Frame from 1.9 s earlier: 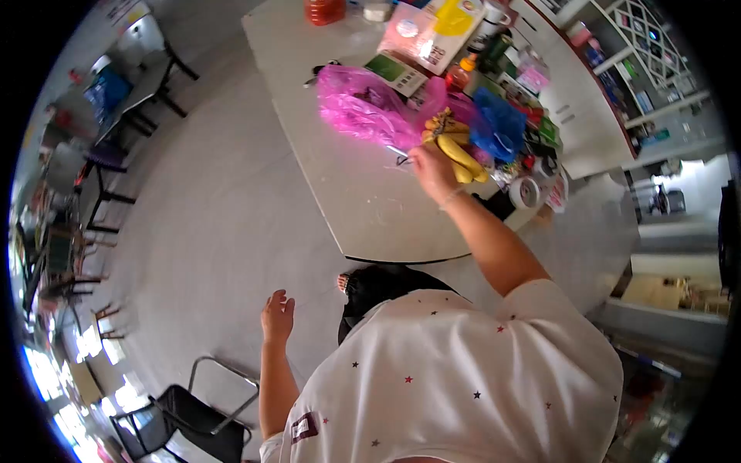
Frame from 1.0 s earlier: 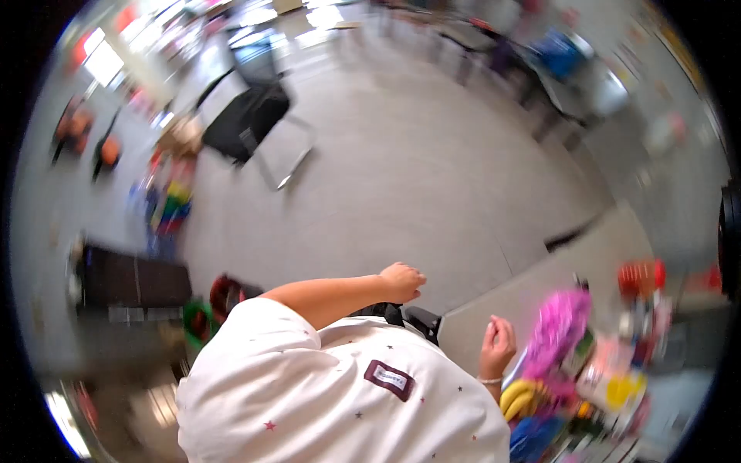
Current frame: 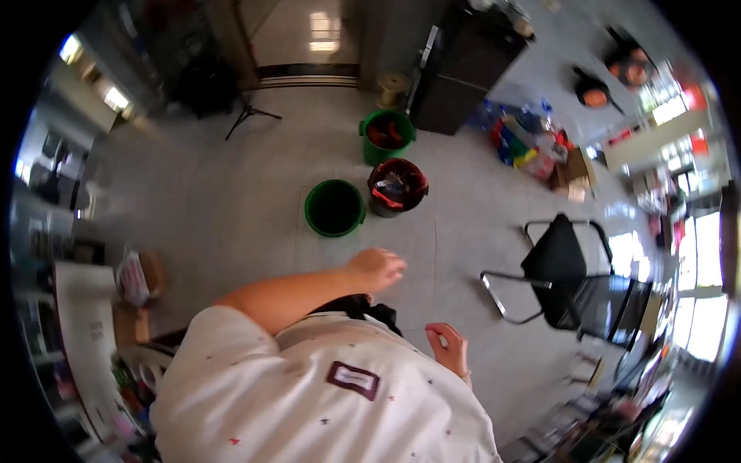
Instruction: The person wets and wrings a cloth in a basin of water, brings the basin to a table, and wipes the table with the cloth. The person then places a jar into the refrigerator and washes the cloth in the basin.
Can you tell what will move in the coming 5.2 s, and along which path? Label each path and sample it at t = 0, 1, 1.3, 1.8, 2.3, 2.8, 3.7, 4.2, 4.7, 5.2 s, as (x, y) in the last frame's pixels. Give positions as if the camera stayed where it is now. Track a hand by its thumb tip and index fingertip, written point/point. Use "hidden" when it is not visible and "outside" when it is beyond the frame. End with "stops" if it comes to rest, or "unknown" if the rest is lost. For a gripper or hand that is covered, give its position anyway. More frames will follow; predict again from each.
left hand: (397, 277)/(397, 271) (190, 135)/(191, 132) (236, 48)/(237, 48) outside outside outside outside outside outside outside

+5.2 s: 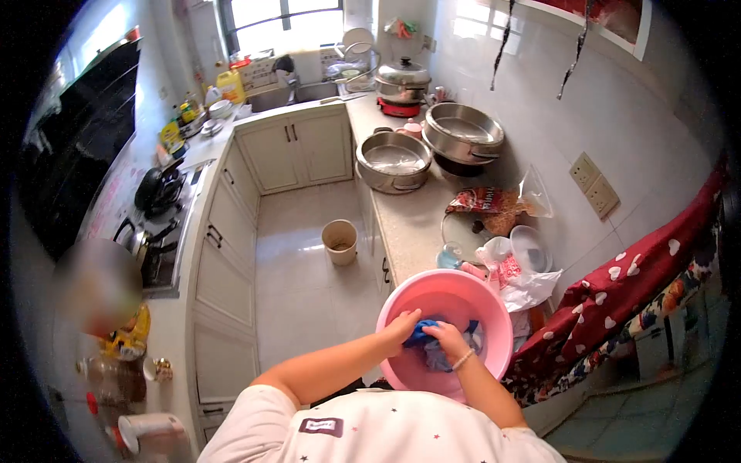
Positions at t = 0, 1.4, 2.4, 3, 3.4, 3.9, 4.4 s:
blue cloth: (431, 337) (445, 317) (423, 325) (446, 331) (436, 333) (443, 336) (435, 338)
left hand: (421, 312)/(424, 321) (454, 317)/(460, 327) (441, 299)/(450, 321) (423, 342)/(433, 327) (448, 306)/(446, 323) (450, 317)/(444, 313) (415, 355)/(438, 335)
right hand: (425, 330)/(422, 329) (439, 309)/(447, 304) (422, 301)/(421, 303) (429, 358)/(438, 342) (442, 329)/(444, 324) (468, 330)/(472, 337) (435, 350)/(434, 342)

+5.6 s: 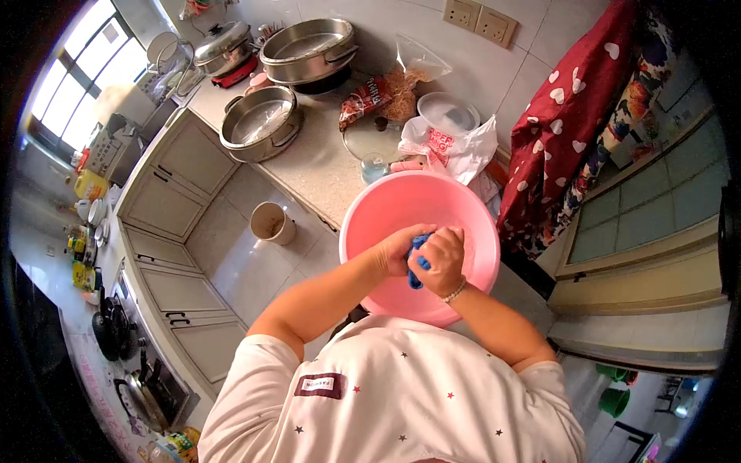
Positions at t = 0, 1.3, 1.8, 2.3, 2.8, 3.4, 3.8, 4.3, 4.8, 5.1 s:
blue cloth: (418, 257) (439, 238) (426, 256) (435, 263) (444, 270) (500, 271) (501, 272) (477, 280) (489, 331) (562, 390)
pink plastic basin: (419, 247) (419, 247) (419, 247) (419, 247) (419, 247) (418, 249) (416, 250) (415, 255) (445, 274) (540, 336)
left hand: (432, 225)/(441, 239) (436, 210)/(443, 223) (449, 264)/(447, 262) (436, 258)/(436, 255) (427, 228)/(423, 225) (366, 279)/(338, 264) (360, 280)/(341, 266) (362, 285)/(349, 269) (380, 289)/(377, 256) (491, 353)/(498, 315)
right hand: (415, 252)/(426, 257) (426, 243)/(429, 239) (391, 281)/(389, 275) (385, 270)/(386, 266) (463, 242)/(460, 234) (492, 240)/(487, 228) (487, 240)/(480, 229) (483, 242)/(486, 234) (514, 301)/(516, 294) (591, 368)/(590, 356)

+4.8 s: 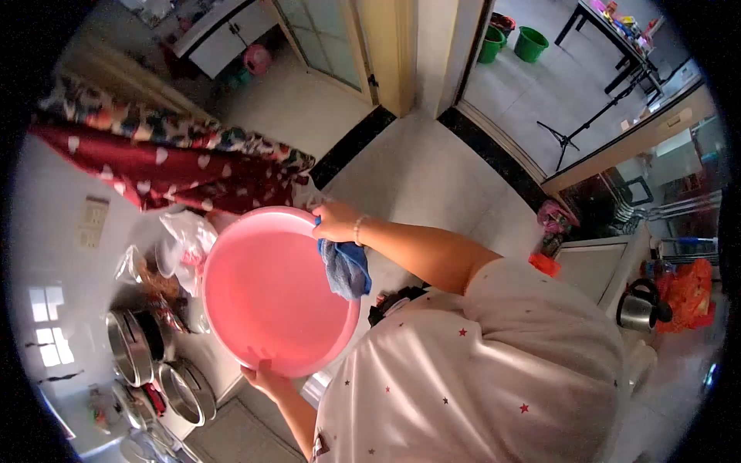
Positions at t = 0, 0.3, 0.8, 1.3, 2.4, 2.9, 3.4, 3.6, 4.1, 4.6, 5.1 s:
blue cloth: (344, 265) (452, 188) (600, 120) (623, 78) (588, 15) (582, 6) outside outside outside outside outside
pink plastic basin: (281, 292) (379, 201) (558, 80) (590, 39) outside outside outside outside outside outside outside
left hand: (269, 362)/(247, 351) (330, 303)/(293, 282) (513, 85)/(498, 73) (562, 26)/(557, 21) outside outside outside outside outside outside outside
right hand: (315, 234)/(316, 222) (433, 139)/(424, 132) (593, 92)/(588, 92) (622, 66)/(621, 66) (588, 11)/(589, 14) (581, 2)/(584, 6) outside outside outside outside outside

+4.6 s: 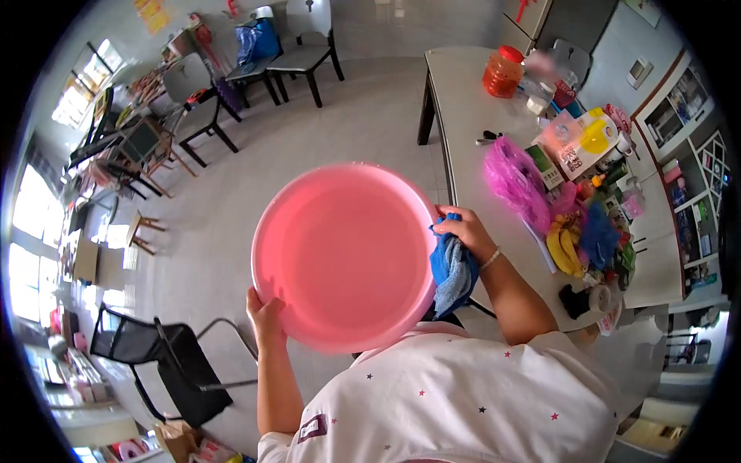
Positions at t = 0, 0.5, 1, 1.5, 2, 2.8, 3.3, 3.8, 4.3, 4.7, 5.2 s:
blue cloth: (453, 271) (437, 130) (441, 103) (451, 118) (449, 117) (444, 106) (468, 110) (462, 108) (450, 95) (462, 110) (502, 94)
pink plastic basin: (346, 257) (361, 99) (414, 63) (451, 79) (459, 101) (462, 90) (461, 93) (460, 93) (459, 85) (460, 74) (463, 65)
large jar with red lid: (502, 72) (502, 72) (502, 72) (502, 72) (502, 72) (502, 72) (502, 70) (481, 49) (491, 46) stops
small beige scrap: hidden (430, 51) (430, 51) (430, 51) (434, 62) (489, 89) (528, 114) stops
left hand: (279, 301)/(267, 278) (301, 112)/(301, 102) (375, 52)/(382, 48) (424, 60)/(431, 57) (431, 59)/(435, 58) (519, 83)/(530, 81) (502, 54)/(517, 49) (488, 36)/(500, 31) (482, 38)/(487, 35) (436, 53)/(451, 47) (431, 63)/(447, 60)
right hand: (437, 225)/(429, 213) (435, 100)/(433, 97) (458, 85)/(467, 90) (474, 109)/(484, 118) (479, 111)/(485, 125) (476, 109)/(481, 120) (488, 107)/(502, 116) (486, 106)/(497, 117) (477, 94)/(486, 106) (488, 105)/(496, 116) (527, 83)/(534, 90)

